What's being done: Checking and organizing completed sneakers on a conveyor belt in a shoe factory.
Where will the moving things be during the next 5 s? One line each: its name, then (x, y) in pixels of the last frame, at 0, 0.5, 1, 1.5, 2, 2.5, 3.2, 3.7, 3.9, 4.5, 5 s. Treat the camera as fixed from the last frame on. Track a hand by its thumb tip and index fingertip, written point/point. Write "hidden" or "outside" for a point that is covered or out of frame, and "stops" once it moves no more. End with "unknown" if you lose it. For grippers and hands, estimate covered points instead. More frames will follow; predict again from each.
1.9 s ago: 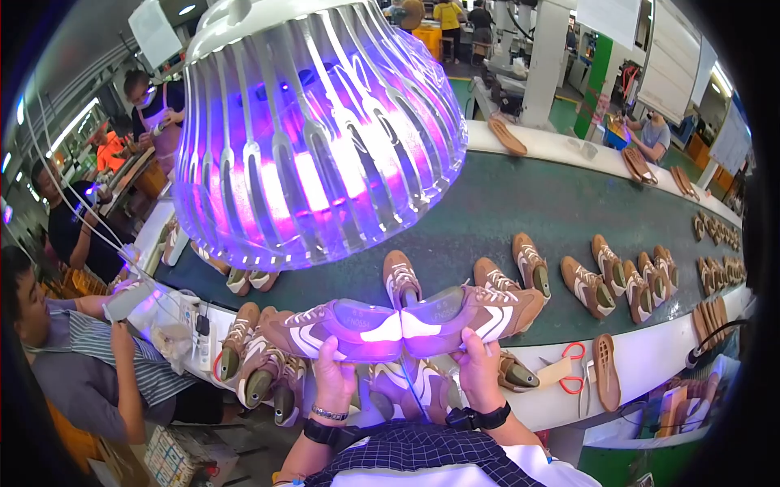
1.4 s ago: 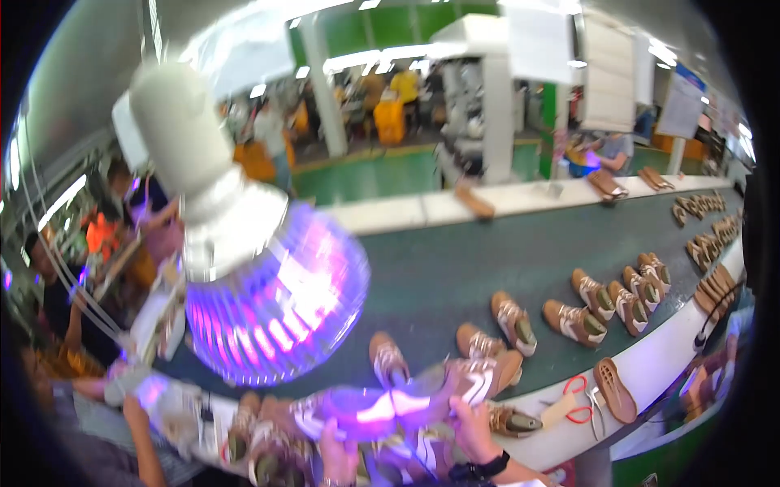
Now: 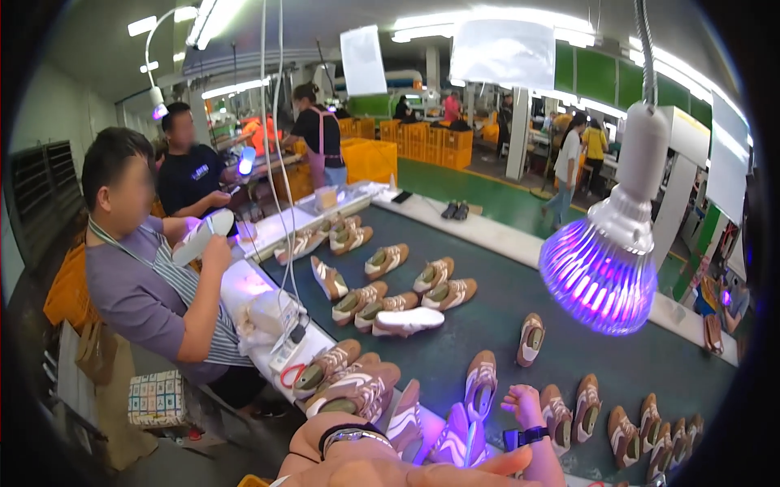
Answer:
brown sneaker with white stripes: (480, 385) (480, 385) (493, 373) (453, 426) (431, 412) (451, 418) (455, 418) (458, 389) (453, 395) (452, 399) (449, 401)
brown sneaker with white stripes: (586, 407) (586, 407) (586, 407) (586, 407) (580, 404) (518, 427) (504, 431) (551, 416) (552, 422) (547, 425) (550, 430)
left hand: outside (368, 416)/(408, 394) (415, 410)/(424, 400) (444, 412)/(467, 435) (425, 406)/(452, 413) (451, 406)/(483, 410) (446, 392)/(464, 382) (449, 385)/(465, 375) (448, 389)/(459, 382) (446, 394)/(458, 388) (444, 397)/(456, 392)
right hand: (517, 385)/(518, 386) (501, 390)/(508, 392) (505, 376)/(500, 375) (574, 429)/(582, 427) (584, 419)/(579, 418) (532, 464)/(525, 432) (505, 456)/(496, 436) (565, 418)/(554, 406) (566, 422)/(554, 412) (561, 425)/(548, 415) (558, 432)/(548, 422)

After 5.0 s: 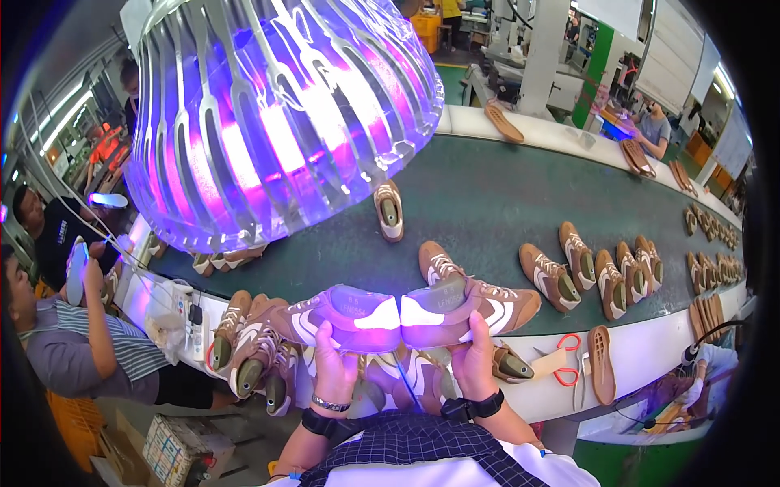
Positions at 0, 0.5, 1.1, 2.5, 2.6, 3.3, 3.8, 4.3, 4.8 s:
brown sneaker with white stripes: (338, 319) (337, 318) (335, 320) (348, 340) (348, 342) (292, 225) stops
brown sneaker with white stripes: (469, 312) (466, 312) (465, 310) (455, 329) (448, 335) (390, 211) stops
brown sneaker with white stripes: (440, 265) (440, 265) (440, 265) (440, 265) (440, 265) (429, 275) (440, 285) (358, 348) (357, 345)
brown sneaker with white stripes: (508, 363) (508, 363) (508, 363) (508, 363) (508, 363) (508, 363) (508, 363) (508, 363) (490, 350)
left hand: (325, 320)/(339, 307) (321, 321)/(338, 308) (320, 323)/(334, 308) (329, 335)/(344, 317) (331, 337)/(347, 319) (307, 337)/(317, 334) (385, 329)/(400, 313) (318, 359)/(350, 340) (331, 349)/(367, 338)
right hand: (477, 314)/(462, 302) (478, 314)/(465, 301) (480, 310)/(462, 300) (479, 329)/(462, 313) (476, 331)/(456, 316) (420, 294)/(435, 283) (427, 323)/(424, 310) (531, 322)/(535, 306) (497, 365)/(493, 352)

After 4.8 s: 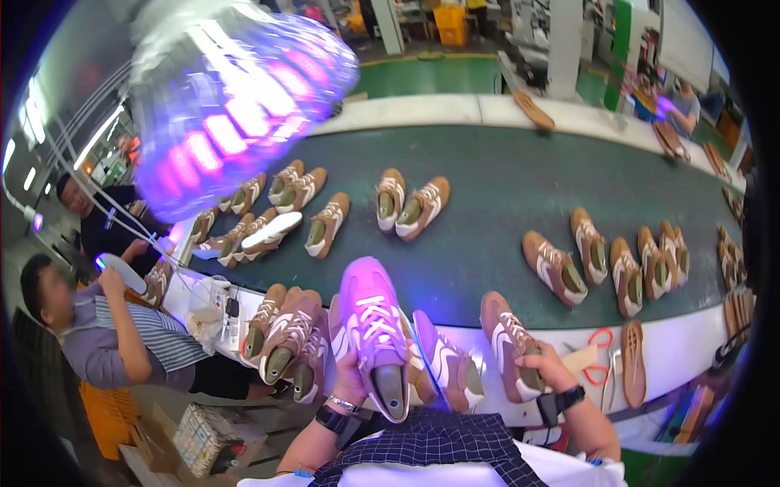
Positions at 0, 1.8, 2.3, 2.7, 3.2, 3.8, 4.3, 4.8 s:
brown sneaker with white stripes: (372, 337) (371, 302) (375, 306) (372, 307) (378, 319) (328, 245) (315, 248) (315, 248)
brown sneaker with white stripes: (511, 346) (506, 295) (505, 300) (505, 304) (503, 306) (458, 208) (440, 196) (440, 196)
brown sneaker with white stripes: (555, 268) (555, 268) (555, 268) (555, 268) (555, 268) (555, 268) (526, 260) (462, 307)
left hand: (350, 342)/(389, 333) (355, 310)/(366, 294) (363, 312)/(373, 295) (367, 314)/(374, 296) (369, 321)/(379, 303) (317, 288)/(319, 284) (362, 326)/(371, 325) (419, 307)/(445, 309)
right hand: (519, 362)/(518, 348) (510, 302)/(499, 291) (505, 307)/(497, 295) (503, 312)/(497, 299) (510, 315)/(499, 304) (473, 217)/(464, 216) (527, 273)/(541, 260) (520, 296)/(513, 281)

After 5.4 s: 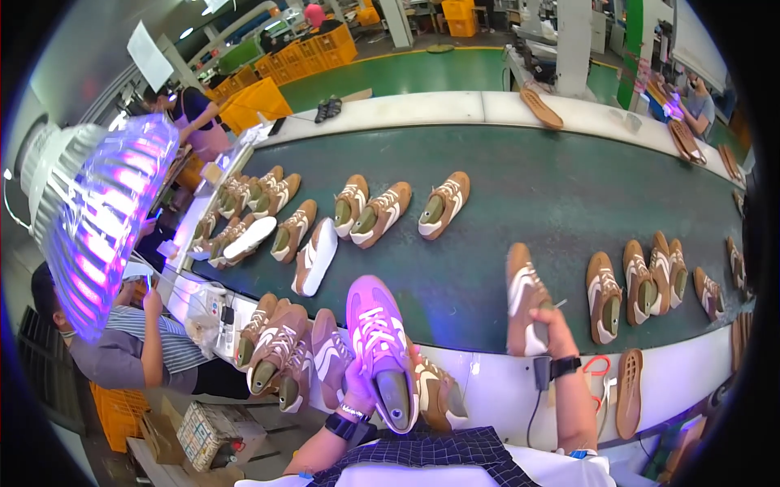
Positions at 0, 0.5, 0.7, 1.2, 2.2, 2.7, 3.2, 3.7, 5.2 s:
brown sneaker with white stripes: (381, 352) (354, 356) (314, 375) (314, 348) (330, 344) (337, 342) (343, 334) (281, 293) (281, 293)
brown sneaker with white stripes: (528, 300) (407, 356) (402, 360) (454, 337) (471, 346) (477, 348) (486, 344) (450, 365) (393, 224)
brown sneaker with white stripes: (438, 390) (438, 390) (438, 390) (438, 390) (438, 390) (438, 390) (438, 390) (438, 390) (417, 382)
left hand: (355, 349)/(401, 338) (348, 352)/(374, 343) (327, 351)/(358, 341) (320, 339)/(333, 322) unknown
right hand: (535, 312)/(530, 299) (447, 378)/(421, 348) (440, 359)/(416, 341) (472, 330)/(464, 310) (483, 337)/(472, 319) (484, 348)/(482, 324) (490, 348)/(493, 325) (494, 338)/(464, 338) (413, 392)/(439, 357)

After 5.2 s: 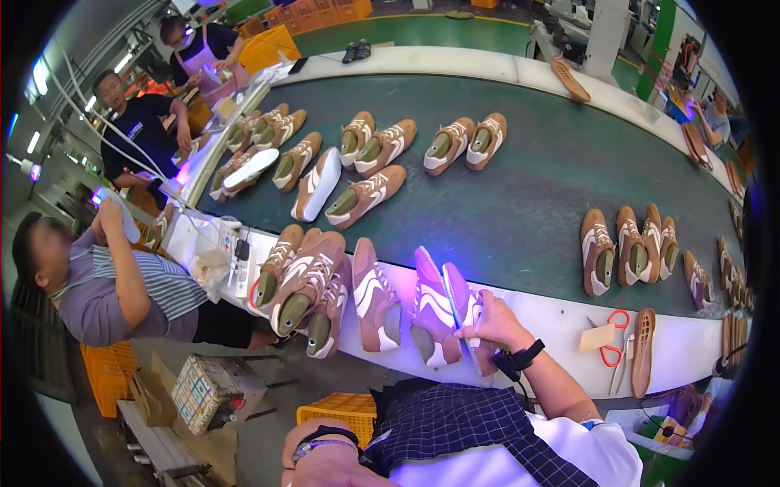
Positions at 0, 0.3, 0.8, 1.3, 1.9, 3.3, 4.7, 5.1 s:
brown sneaker with white stripes: (468, 317) (473, 318) (435, 278) (358, 332) (395, 280) (407, 278) (384, 191) (384, 191)
brown sneaker with white stripes: (433, 309) (433, 309) (435, 307) (437, 306) (512, 256) (533, 282) (494, 162) (491, 152)
brown sneaker with white stripes: (597, 251) (597, 251) (597, 251) (597, 251) (597, 251) (597, 251) (597, 251) (579, 241)
left hand: outside outside (412, 354)/(395, 289) (350, 354)/(363, 338) (364, 277)/(396, 259) (391, 277)/(410, 264) (362, 241)/(363, 237) (391, 295)/(408, 297)
right hand: (460, 330)/(481, 295) (467, 327)/(486, 298) (436, 312)/(458, 260) (429, 319)/(448, 303) (539, 268)/(517, 243) (560, 286)/(551, 268) (515, 177)/(508, 181) (563, 255)/(582, 253)

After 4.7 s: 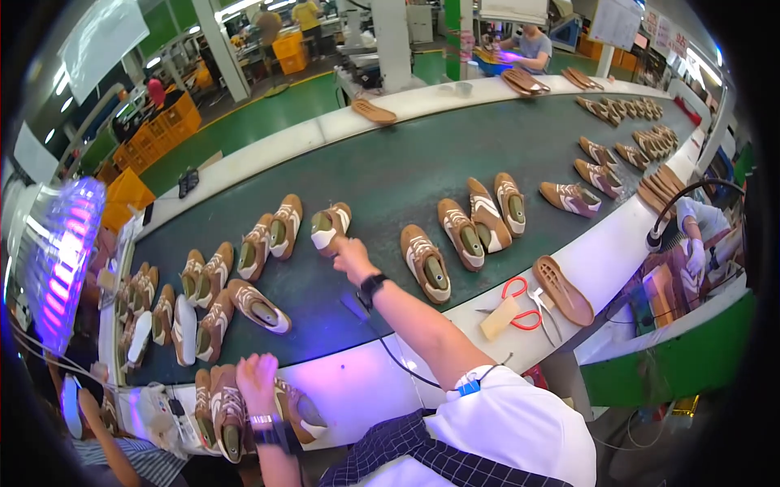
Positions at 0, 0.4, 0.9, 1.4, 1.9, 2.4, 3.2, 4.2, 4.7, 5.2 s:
brown sneaker with white stripes: (425, 262) (424, 258) (351, 348) (327, 374) (289, 383) (315, 398) outside outside outside (218, 481)
brown sneaker with white stripes: (461, 234) (461, 234) (461, 234) (438, 255) (341, 326) (367, 354) (195, 392) (221, 390) (222, 388) (212, 393)
left hand: (250, 362)/(252, 356) (292, 394)/(307, 387) (316, 363)/(342, 349) (300, 385)/(329, 368) (314, 379)/(328, 348) (315, 383)/(334, 367) (231, 486)/(231, 458) (235, 481)/(232, 458) (239, 484)/(238, 462) (245, 479)/(254, 457)
right hand: (339, 240)/(337, 246) (425, 272)/(443, 258) (423, 282)/(430, 265) (446, 265)/(448, 264) (422, 337)/(395, 312) (387, 335)/(370, 347) (200, 349)/(196, 379) (237, 365)/(237, 367) (239, 364)/(238, 367) (224, 359)/(225, 378)

